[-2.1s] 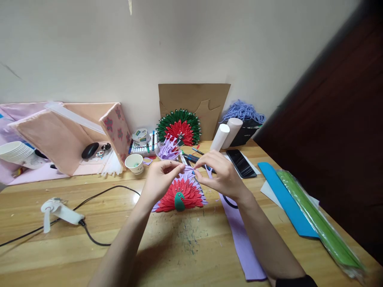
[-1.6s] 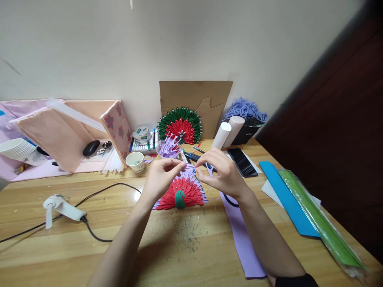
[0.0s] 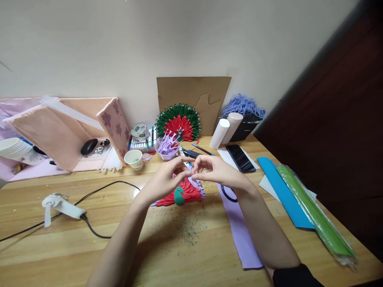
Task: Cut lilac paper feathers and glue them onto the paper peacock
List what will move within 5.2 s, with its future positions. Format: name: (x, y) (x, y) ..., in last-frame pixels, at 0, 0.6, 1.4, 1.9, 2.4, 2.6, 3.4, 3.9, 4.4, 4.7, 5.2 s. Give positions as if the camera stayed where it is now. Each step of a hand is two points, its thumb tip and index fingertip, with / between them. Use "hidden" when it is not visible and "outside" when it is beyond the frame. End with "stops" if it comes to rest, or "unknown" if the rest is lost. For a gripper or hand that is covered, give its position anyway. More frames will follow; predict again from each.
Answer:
small lilac paper feather: (190, 173) (198, 168) (177, 181) (88, 239) (31, 267) (29, 261) (41, 255) (40, 256) (34, 264) (54, 255) (148, 210)
white hot glue gun: (62, 206) (62, 206) (62, 206) (62, 206) (59, 211) (60, 211) (72, 233) (75, 231) (68, 202) (64, 209) (64, 204)
left hand: (191, 172)/(196, 159) (180, 162)/(184, 157) (171, 179)/(177, 186) (94, 238)/(107, 234) (29, 268)/(49, 262) (27, 260)/(45, 255) (40, 253)/(53, 257) (42, 253)/(55, 255) (28, 267)/(53, 255) (52, 258)/(67, 246) (146, 212)/(151, 209)
right hand: (192, 177)/(195, 173) (198, 166)/(196, 164) (185, 180)/(181, 178) (95, 253)/(89, 255) (59, 221)/(63, 218) (60, 225)/(64, 225) (70, 247)/(72, 244) (73, 245)/(73, 240) (63, 216)/(67, 215) (71, 221)/(73, 213) (151, 207)/(147, 217)

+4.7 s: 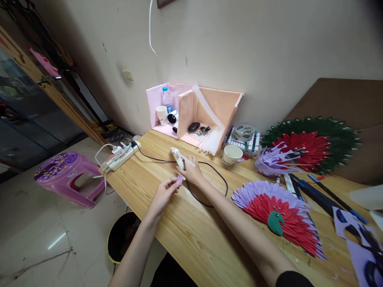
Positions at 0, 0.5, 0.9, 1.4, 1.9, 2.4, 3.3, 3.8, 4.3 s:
small lilac paper feather: (180, 180) (266, 206) (333, 242) (344, 214) (330, 215) (319, 210) (309, 206) (306, 204) (317, 208)
left hand: (182, 182)/(183, 181) (271, 207)/(268, 207) (326, 242)/(327, 235) (317, 214)/(310, 210) (310, 208)/(306, 210) (308, 206)/(306, 208) (308, 207)/(306, 208) (308, 207)/(306, 208) (314, 211)/(309, 212)
right hand: (181, 167)/(181, 162) (268, 205)/(257, 210) (350, 246)/(341, 247) (355, 219)/(355, 226) (341, 219)/(341, 224) (328, 214)/(330, 221) (315, 208)/(316, 213) (312, 207)/(312, 211) (327, 211)/(321, 209)

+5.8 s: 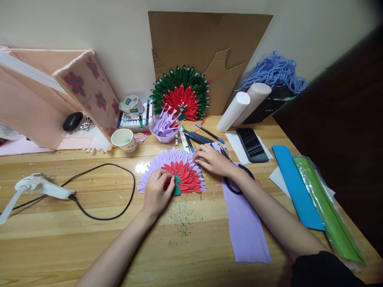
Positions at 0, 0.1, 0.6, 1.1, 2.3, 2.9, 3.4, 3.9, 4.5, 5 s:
black scissors: (235, 174) (235, 174) (235, 174) (235, 174) (259, 168) (249, 168) (244, 174) (272, 174) (253, 200) (246, 194)
long lilac paper strip: (245, 218) (245, 218) (245, 218) (245, 218) (245, 218) (245, 218) (245, 218) (227, 202) (236, 159) (238, 166)
lilac paper scrap with cut-out holes: (219, 148) (219, 148) (219, 148) (219, 148) hidden (161, 117) (172, 114) stops
right hand: (196, 161)/(194, 162) (196, 161)/(194, 163) (197, 158)/(194, 161) (200, 162)/(197, 162) (252, 164)/(252, 169) (241, 172)/(249, 173) (241, 178)/(246, 177) (261, 173)/(256, 171) (272, 208)/(233, 198) (246, 193)/(233, 196)

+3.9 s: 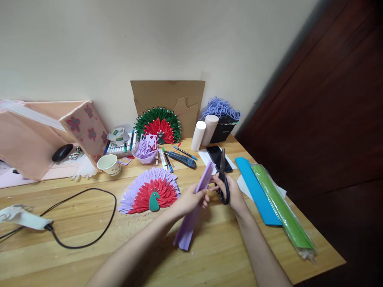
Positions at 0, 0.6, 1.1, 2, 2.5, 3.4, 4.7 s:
black scissors: (223, 179) (211, 200) (209, 197) (215, 184) (218, 183) (217, 184) (192, 203)
long lilac paper strip: (194, 207) (193, 169) (193, 174) (183, 153) stops
small lilac paper rectangle: hidden hidden hidden (201, 158) (203, 158) (195, 178) (168, 180)
left hand: (212, 189)/(211, 190) (192, 172)/(190, 181) (199, 176)/(194, 183) (182, 134)/(179, 135) (197, 156)/(195, 152) (200, 176)/(194, 178) (179, 173)/(172, 177)
right hand: (213, 178)/(214, 178) (217, 202)/(199, 203) (204, 195)/(201, 202) (224, 178)/(207, 189) (224, 176)/(209, 186) (200, 182)/(204, 182) (193, 202)/(189, 210)

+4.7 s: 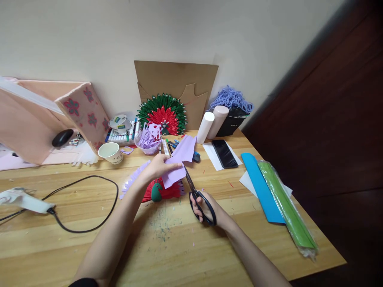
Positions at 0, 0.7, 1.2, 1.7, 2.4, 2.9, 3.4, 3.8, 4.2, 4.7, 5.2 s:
black scissors: (197, 199) (195, 201) (210, 188) (205, 191) (206, 191) (203, 194) stops
small lilac paper rectangle: (174, 173) (170, 174) (197, 156) (192, 155) (197, 159) (199, 161) (196, 166) (196, 170) (194, 171) (196, 171) (199, 173)
left hand: (184, 166)/(175, 170) (180, 168)/(178, 168) (188, 159)/(188, 161) (200, 161)/(194, 162) (201, 165)/(196, 167) (194, 160)/(191, 160) (192, 159)/(187, 158) (194, 161)/(187, 159) (194, 162)/(185, 157) (193, 163)/(186, 158) (197, 166)/(189, 160)
right hand: (198, 197)/(192, 203) (194, 200)/(192, 206) (215, 185)/(203, 193) (206, 188)/(199, 195) (211, 189)/(198, 196) (204, 193)/(197, 197) (203, 196)/(193, 202) (202, 193)/(194, 200) (203, 195)/(194, 201) (197, 190)/(195, 198) (204, 194)/(194, 201)

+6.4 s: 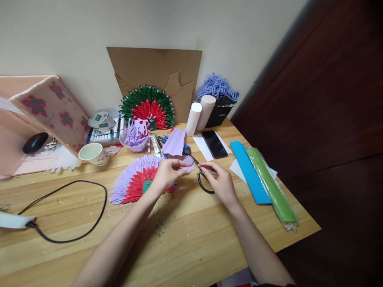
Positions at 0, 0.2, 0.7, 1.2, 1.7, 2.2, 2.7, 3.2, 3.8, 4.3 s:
small lilac paper feather: (189, 169) (192, 174) (192, 174) (194, 177) (192, 173) (192, 174) (195, 173) (194, 174) stops
left hand: (194, 172)/(192, 166) (197, 175)/(196, 172) (196, 175)/(194, 175) (195, 175)/(194, 181) (194, 175)/(195, 176) (191, 176)/(192, 176) (194, 177)/(200, 175) (195, 173)/(193, 176) (195, 177)/(196, 176) (194, 178)/(194, 178)
right hand: (203, 169)/(200, 166) (199, 172)/(196, 170) (199, 176)/(197, 177) (198, 177)/(197, 178) (197, 175)/(196, 174) (196, 177)/(195, 178) (194, 176)/(196, 176) (196, 176)/(196, 177) (197, 173)/(198, 176) (198, 177)/(198, 177)

